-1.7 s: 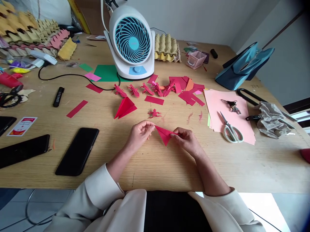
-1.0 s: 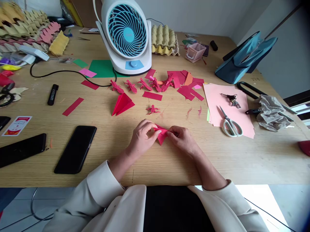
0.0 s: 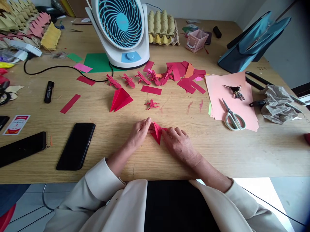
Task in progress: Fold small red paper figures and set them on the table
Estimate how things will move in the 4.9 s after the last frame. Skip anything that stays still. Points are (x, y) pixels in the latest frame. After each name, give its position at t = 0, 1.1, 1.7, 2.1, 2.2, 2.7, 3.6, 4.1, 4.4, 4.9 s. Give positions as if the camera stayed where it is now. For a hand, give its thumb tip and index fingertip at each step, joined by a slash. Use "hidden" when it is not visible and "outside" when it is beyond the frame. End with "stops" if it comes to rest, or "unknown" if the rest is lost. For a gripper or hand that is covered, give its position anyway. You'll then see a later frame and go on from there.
partly folded red origami paper: (157, 133) (164, 133) (164, 134) (164, 135) (164, 134) (165, 133) stops
left hand: (153, 118)/(155, 127) (165, 147)/(166, 132) (168, 144)/(165, 128) (169, 144)/(163, 127) (169, 144)/(163, 126) (171, 147)/(166, 127) (169, 145)/(167, 128) (168, 146)/(165, 127) (160, 137)/(163, 127) (163, 138)/(162, 133)
right hand: (167, 138)/(163, 133) (169, 143)/(165, 132) (168, 142)/(167, 130) (169, 142)/(168, 129) (169, 141)/(168, 128) (169, 139)/(170, 126) (169, 139)/(174, 125) (173, 139)/(177, 125) (177, 131)/(178, 124) (173, 127)/(177, 129)

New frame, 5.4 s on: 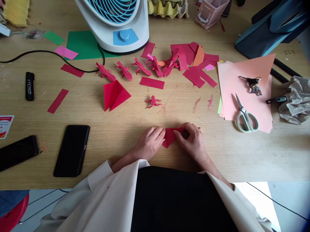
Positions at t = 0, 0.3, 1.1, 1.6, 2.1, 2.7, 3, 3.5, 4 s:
right hand: (175, 130)/(178, 132) (172, 131)/(175, 131) (173, 132)/(173, 125) (172, 134)/(171, 134) (174, 134)/(170, 132) (174, 135)/(170, 134) (174, 140)/(167, 136) (177, 143)/(167, 137) (179, 144)/(167, 137)

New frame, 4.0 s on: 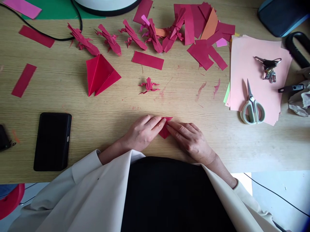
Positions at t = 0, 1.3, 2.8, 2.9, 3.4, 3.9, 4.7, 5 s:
left hand: (158, 128)/(167, 121) (159, 132)/(167, 126) (157, 131)/(170, 123) (157, 132)/(170, 123) (161, 132)/(170, 121) (156, 136)/(172, 126) (167, 148)/(170, 126) (165, 150)/(171, 129)
right hand: (177, 137)/(165, 128) (175, 136)/(165, 127) (176, 138)/(166, 129) (176, 138)/(167, 129) (179, 141)/(170, 133) (182, 144)/(174, 138) stops

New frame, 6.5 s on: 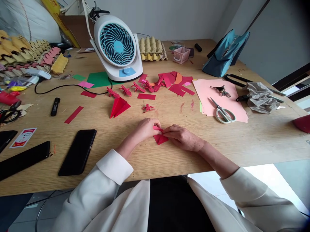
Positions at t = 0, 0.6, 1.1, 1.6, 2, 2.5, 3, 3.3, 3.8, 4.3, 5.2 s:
left hand: (160, 132)/(160, 129) (158, 130)/(159, 129) (158, 129)/(159, 131) (159, 128)/(159, 131) (156, 129)/(155, 131) (155, 128)/(155, 130) (153, 127)/(153, 130) (151, 125)/(153, 130) (158, 131)/(156, 129) (159, 132)/(161, 131) (159, 133)/(162, 134)

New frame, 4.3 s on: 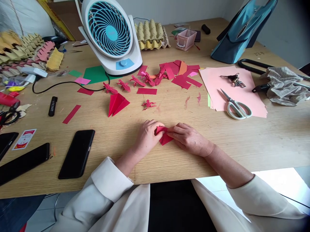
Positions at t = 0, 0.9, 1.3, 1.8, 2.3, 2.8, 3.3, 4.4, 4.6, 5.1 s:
partly folded red origami paper: (165, 136) (166, 137) (166, 137) (167, 137) (168, 138) (169, 138) (169, 138) (172, 136) stops
left hand: (162, 131)/(164, 130) (161, 133)/(165, 133) (159, 135)/(165, 134) (160, 137)/(167, 133) (158, 140)/(167, 134) (159, 146)/(169, 134) (163, 150)/(170, 133) (166, 154)/(170, 136) stops
right hand: (173, 137)/(166, 136) (173, 136)/(166, 135) (174, 136)/(165, 135) (175, 136)/(166, 134) (175, 136)/(167, 133) (175, 138)/(167, 135) (176, 138)/(167, 136) (183, 136)/(170, 129) (183, 136)/(170, 129) (183, 138)/(170, 133)

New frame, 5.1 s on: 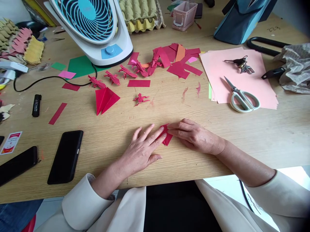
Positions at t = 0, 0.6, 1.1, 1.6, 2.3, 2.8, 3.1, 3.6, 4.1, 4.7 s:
left hand: (162, 155)/(166, 135) (158, 151)/(162, 135) (160, 154)/(163, 135) (155, 150)/(164, 135) (157, 152)/(165, 134) (158, 153)/(164, 136) (161, 153)/(163, 137) (163, 161)/(163, 136) (165, 162)/(164, 136) (159, 161)/(160, 141)
right hand: (179, 137)/(164, 132) (178, 139)/(166, 133) (177, 139)/(165, 134) (177, 140)/(165, 133) (177, 142)/(165, 138) (175, 146)/(163, 140) (175, 145)/(162, 141) (175, 144)/(164, 142) stops

